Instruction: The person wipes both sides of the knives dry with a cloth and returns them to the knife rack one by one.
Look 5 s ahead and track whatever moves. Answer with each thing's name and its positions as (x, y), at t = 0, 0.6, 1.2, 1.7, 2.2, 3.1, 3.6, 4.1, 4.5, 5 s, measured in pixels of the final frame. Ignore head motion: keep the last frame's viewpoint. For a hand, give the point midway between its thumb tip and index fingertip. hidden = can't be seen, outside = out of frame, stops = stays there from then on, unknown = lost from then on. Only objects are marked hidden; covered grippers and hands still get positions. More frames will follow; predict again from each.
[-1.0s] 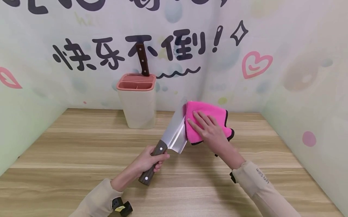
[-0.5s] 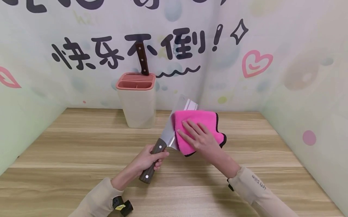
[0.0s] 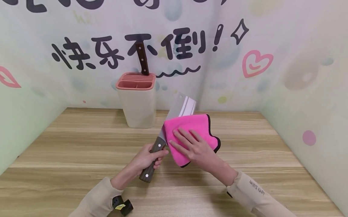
steel cleaver with dark handle: (169, 131) (169, 130) (170, 134) (172, 136) (172, 136) (171, 130) (170, 125) (172, 118) (169, 114) (163, 111)
pink cloth with black trim: (190, 138) (193, 138) (202, 127) (209, 118) (207, 118) (186, 134) (182, 136) (181, 138) (179, 145) (177, 155)
left hand: (167, 152) (166, 152) (166, 155) (166, 158) (167, 157) (161, 145) (163, 140) (164, 128) (162, 123) (157, 122)
right hand: (177, 142) (182, 143) (190, 131) (197, 120) (194, 119) (173, 136) (168, 138) (166, 142) (166, 149) (163, 161)

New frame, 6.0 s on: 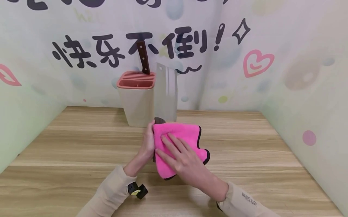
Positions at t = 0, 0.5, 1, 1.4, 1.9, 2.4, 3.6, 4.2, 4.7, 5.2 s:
steel cleaver with dark handle: (164, 111) (168, 111) (171, 113) (169, 110) (168, 110) (165, 109) (162, 111) (168, 114) (172, 113) (172, 112)
pink cloth with black trim: (178, 148) (181, 138) (183, 135) (184, 136) (183, 141) (181, 149) (180, 156) (183, 146) (185, 138) (187, 137)
left hand: (158, 123) (163, 120) (165, 128) (166, 126) (164, 125) (161, 123) (158, 124) (164, 126) (167, 131) (168, 131)
right hand: (162, 152) (166, 141) (169, 138) (170, 138) (168, 143) (166, 152) (164, 160) (166, 149) (171, 140) (172, 138)

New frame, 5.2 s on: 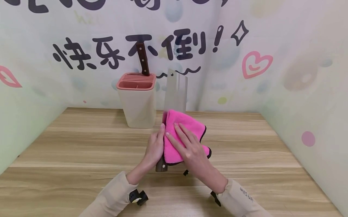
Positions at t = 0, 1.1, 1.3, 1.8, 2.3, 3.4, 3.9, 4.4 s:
steel cleaver with dark handle: (171, 113) (166, 109) (163, 110) (162, 111) (161, 112) (170, 112) (167, 111) (162, 110)
pink cloth with black trim: (185, 137) (182, 149) (180, 153) (181, 160) (182, 156) (185, 141) (184, 145) (183, 151)
left hand: (167, 132) (159, 124) (158, 123) (158, 123) (158, 125) (169, 132) (165, 129) (160, 122)
right hand: (171, 139) (167, 152) (166, 157) (165, 164) (165, 158) (172, 143) (171, 145) (169, 152)

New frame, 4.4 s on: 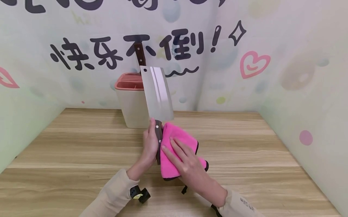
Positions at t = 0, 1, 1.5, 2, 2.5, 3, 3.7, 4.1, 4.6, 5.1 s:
steel cleaver with dark handle: (160, 110) (157, 109) (157, 110) (157, 114) (161, 114) (163, 116) stops
pink cloth with black trim: (181, 151) (181, 158) (185, 156) (186, 149) (185, 149) (186, 142) (186, 138) (183, 140) (183, 148) (185, 152)
left hand: (158, 122) (156, 118) (164, 125) (165, 128) (164, 126) (167, 126) (166, 125) (164, 123) (163, 126) (164, 127)
right hand: (167, 151) (166, 160) (171, 155) (172, 148) (168, 149) (170, 142) (168, 139) (166, 143) (163, 151) (165, 155)

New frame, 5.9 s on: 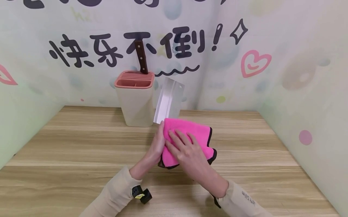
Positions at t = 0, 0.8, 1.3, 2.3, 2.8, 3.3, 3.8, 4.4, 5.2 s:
pink cloth with black trim: (188, 142) (190, 134) (189, 133) (186, 145) (187, 149) (188, 150) (187, 141) (187, 135) (185, 143)
right hand: (169, 144) (174, 134) (175, 132) (168, 146) (167, 151) (167, 153) (169, 144) (173, 135) (171, 144)

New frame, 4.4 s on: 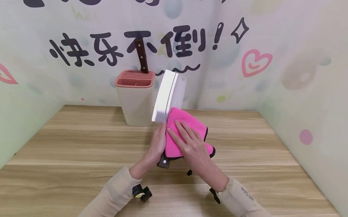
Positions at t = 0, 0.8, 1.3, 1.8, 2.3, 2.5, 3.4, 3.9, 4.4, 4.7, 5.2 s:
steel cleaver with dark handle: (166, 113) (164, 114) (165, 114) (165, 115) (169, 118) (170, 121) (170, 131) (170, 135) (170, 138) stops
pink cloth with black trim: (188, 134) (185, 142) (187, 151) (187, 153) (190, 146) (192, 141) (198, 131) (206, 123) (210, 120) (213, 120) (206, 125)
left hand: (168, 123) (168, 123) (168, 124) (168, 124) (171, 127) (173, 127) (175, 150) (171, 155) (168, 159) (169, 160) (171, 160)
right hand: (173, 134) (171, 143) (168, 153) (168, 155) (171, 147) (174, 143) (182, 134) (190, 125) (198, 120) (198, 120) (191, 127)

